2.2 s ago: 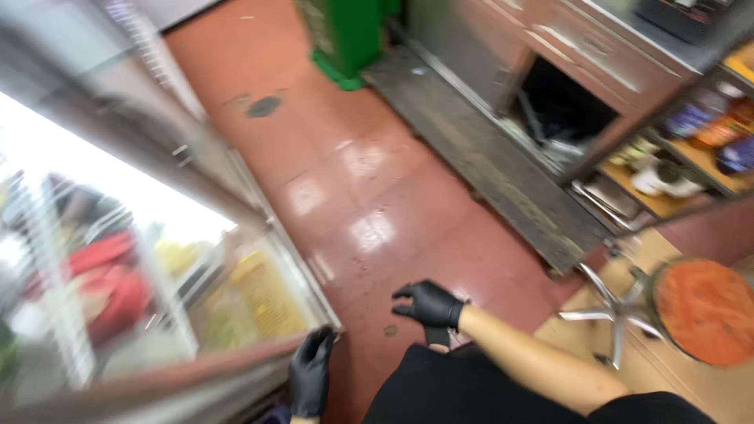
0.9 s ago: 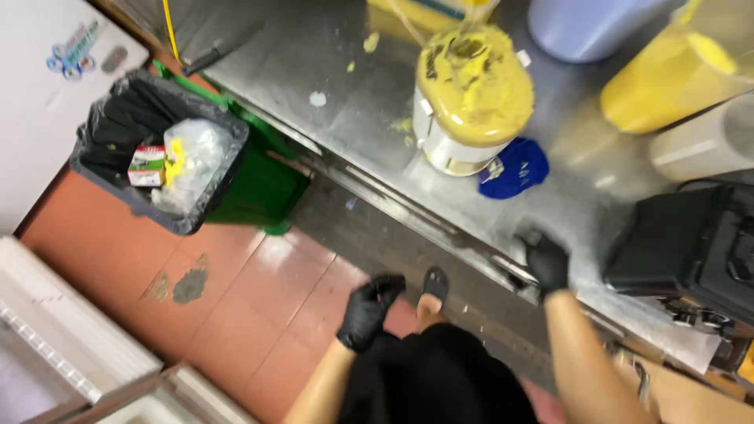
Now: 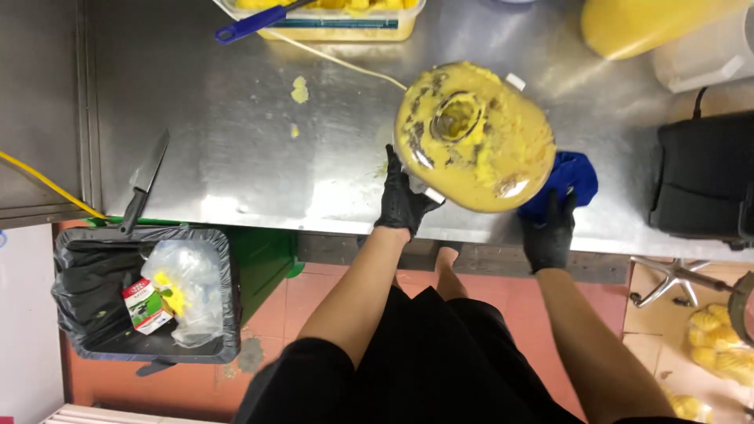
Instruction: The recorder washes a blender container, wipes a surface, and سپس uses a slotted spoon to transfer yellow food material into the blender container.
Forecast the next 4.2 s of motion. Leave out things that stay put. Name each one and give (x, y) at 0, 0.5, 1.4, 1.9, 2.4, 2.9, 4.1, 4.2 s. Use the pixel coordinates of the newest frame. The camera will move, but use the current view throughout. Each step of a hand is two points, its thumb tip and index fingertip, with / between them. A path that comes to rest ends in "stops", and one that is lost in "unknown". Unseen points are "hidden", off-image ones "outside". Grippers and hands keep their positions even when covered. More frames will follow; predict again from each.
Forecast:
blue cloth: (565, 185) (541, 196) (543, 202) (510, 205) (475, 205) (408, 181) (281, 91) (271, 99)
clear oval juicer lid: (475, 135) (514, 99) (526, 84) stops
white juicer bowl with metal strainer: (446, 147) (441, 135) (453, 123) stops
white juicer motor base: (422, 184) (454, 156) (455, 134) stops
left hand: (390, 146)/(427, 145) (432, 153)/(444, 140) (496, 218)/(502, 183) (495, 232)/(499, 206) (430, 249)/(430, 212) (358, 237)/(336, 214) (319, 195)/(304, 178) (313, 196)/(301, 178)
right hand: (523, 212)/(550, 188) (551, 200)/(558, 203) (636, 208)/(635, 205) (562, 202)/(560, 192) (488, 232)/(503, 204) (389, 179)/(410, 153) (267, 80)/(261, 56) (250, 81)/(240, 60)

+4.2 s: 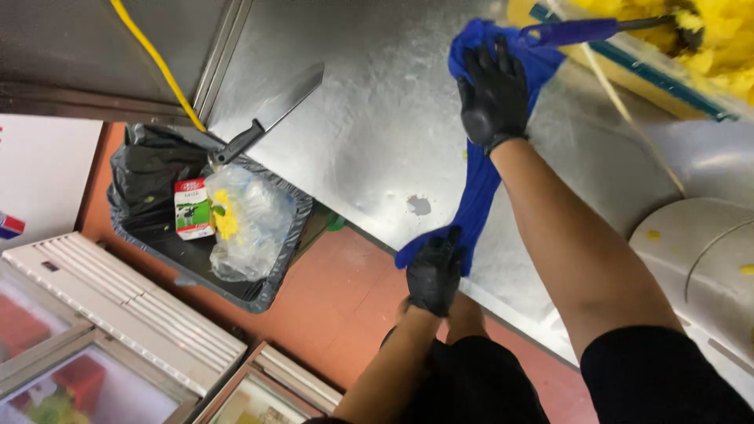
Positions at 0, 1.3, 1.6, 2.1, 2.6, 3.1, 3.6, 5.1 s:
blue cloth: (490, 124) (188, 237) (181, 256) (334, 244) (616, 192) (690, 234) outside outside
left hand: (461, 252)/(461, 227) (173, 277)/(164, 262) (147, 285)/(143, 255) (320, 257)/(316, 259) (643, 230)/(630, 209) (737, 272)/outside outside outside
right hand: (464, 76)/(469, 42) (199, 238)/(193, 225) (188, 249)/(178, 250) (393, 317)/(399, 307) outside outside outside outside

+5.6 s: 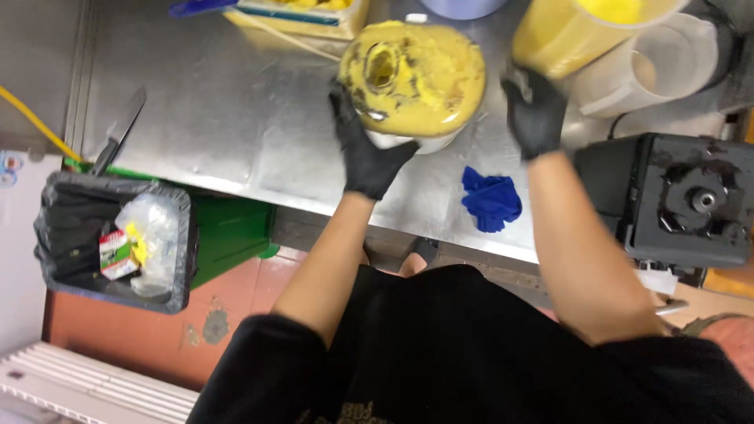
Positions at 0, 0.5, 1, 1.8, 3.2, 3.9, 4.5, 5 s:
clear oval juicer lid: (412, 78) (416, 82) (432, 86) (242, 162) (94, 231) (97, 235) (105, 237) (129, 223)
white juicer bowl with metal strainer: (412, 138) (425, 145) hidden hidden (105, 263) (80, 262) (77, 268) (71, 273)
left hand: (412, 140)/(346, 90) (397, 151)/(340, 74) (353, 55)/(366, 42) (136, 154)/(167, 133) (1, 297)/(35, 286) (26, 284)/(12, 294) (14, 292)/(13, 299) (11, 293)/(8, 299)
right hand: (503, 83)/(514, 68) (398, 13)/(429, 41) (501, 95)/(482, 73) (428, 83)/(392, 45) (59, 238)/(55, 217) (78, 261)/(61, 228) (108, 275)/(77, 237) (126, 266)/(106, 225)

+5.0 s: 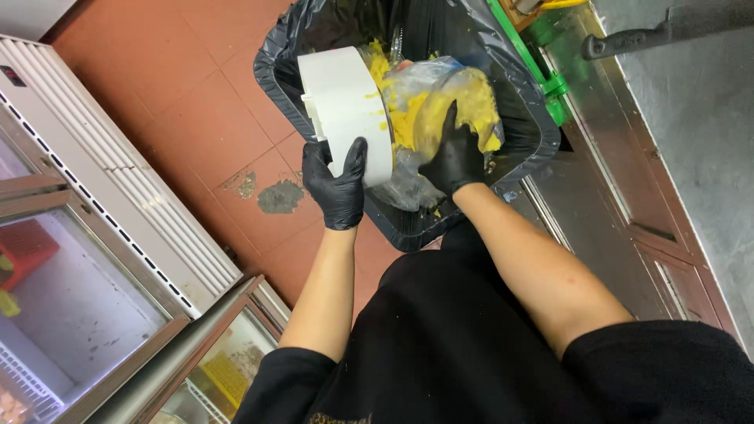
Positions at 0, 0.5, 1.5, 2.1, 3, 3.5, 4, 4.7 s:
clear oval juicer lid: (459, 115) (462, 104) (455, 123) (458, 134) (462, 125) (424, 133) (686, 238) outside
white juicer bowl with metal strainer: (345, 115) (367, 98) (345, 93) (344, 94) (333, 102) (351, 152) hidden hidden
left hand: (360, 140)/(342, 142) (383, 122)/(362, 129) (410, 114)/(374, 99) (408, 127)/(380, 105) (306, 106)/(309, 105) (325, 132)/(352, 108) outside outside
right hand: (424, 174)/(462, 108) (423, 168)/(467, 99) (439, 177)/(477, 109) (442, 180)/(480, 117) (461, 177)/(499, 107) (400, 214)/(431, 139) outside outside

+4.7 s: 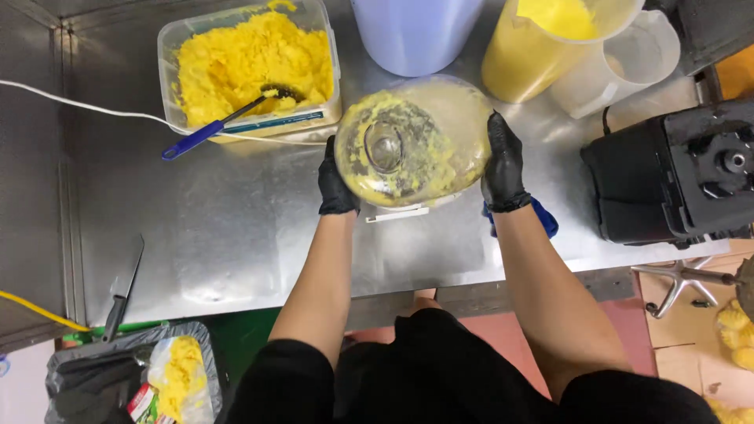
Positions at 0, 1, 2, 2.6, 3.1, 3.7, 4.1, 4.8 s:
clear oval juicer lid: (413, 141) (420, 159) (419, 163) (413, 165) (288, 200) (200, 219) (157, 214) (157, 214)
white juicer motor base: (401, 210) (401, 210) (401, 210) (416, 223) (307, 251) (206, 264) (159, 266) (159, 266)
blue-handled slotted spoon: (226, 120) (226, 120) (226, 120) (226, 120) (226, 120) (214, 118) (259, 78) (323, 66)
left hand: (332, 142)/(346, 131) (384, 216)/(383, 214) (372, 227)/(375, 227) (336, 188)/(333, 173) (207, 223)/(209, 199) (130, 240)/(137, 218) (95, 244)/(89, 222) (230, 265)/(237, 256)
right hand: (500, 122)/(477, 111) (478, 156)/(479, 156) (475, 140)/(472, 146) (469, 180)/(462, 173) (359, 218)/(355, 214) (220, 146)/(207, 127) (219, 81)/(246, 86) (315, 45)/(316, 46)

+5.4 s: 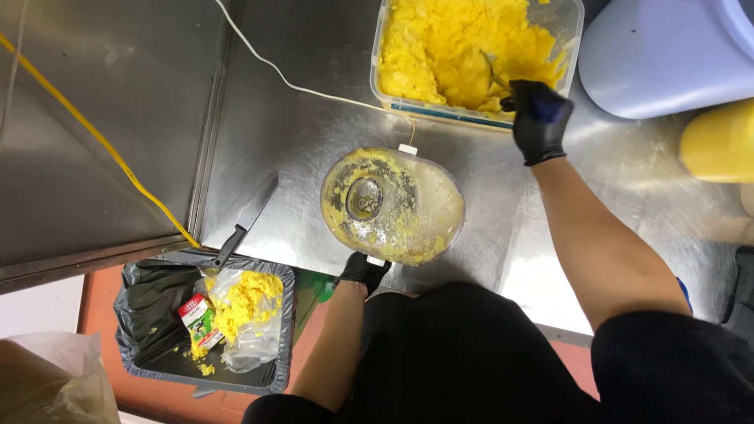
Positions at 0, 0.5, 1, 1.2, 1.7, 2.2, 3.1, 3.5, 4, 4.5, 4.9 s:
blue-handled slotted spoon: (518, 92) (551, 87) (546, 99) (555, 88) (529, 147) (572, 78) (471, 82) (534, 72) (465, 194) (467, 198) (470, 238)
scoop of yellow fruit pulp: hidden hidden hidden hidden hidden hidden hidden (423, 47) (362, 181) (357, 197) (350, 207)
left hand: (380, 251)/(382, 244) (345, 242)/(343, 235) (395, 213)/(342, 169) (401, 212)/(351, 167) (403, 202)/(354, 168) (398, 200)/(354, 164) (393, 198)/(360, 173) (400, 202)/(357, 169) (394, 219)/(306, 163) (324, 197)/(326, 170) (321, 201)/(324, 176)
right hand: (521, 88)/(516, 86) (577, 79)/(565, 78) (581, 94)/(576, 91) (602, 84)/(595, 82) (594, 135)/(585, 133) (620, 79)/(605, 71) (500, 60)/(495, 59) (588, 59)/(582, 59) (525, 181)/(510, 177) (515, 193)/(503, 190) (503, 239)/(498, 219)

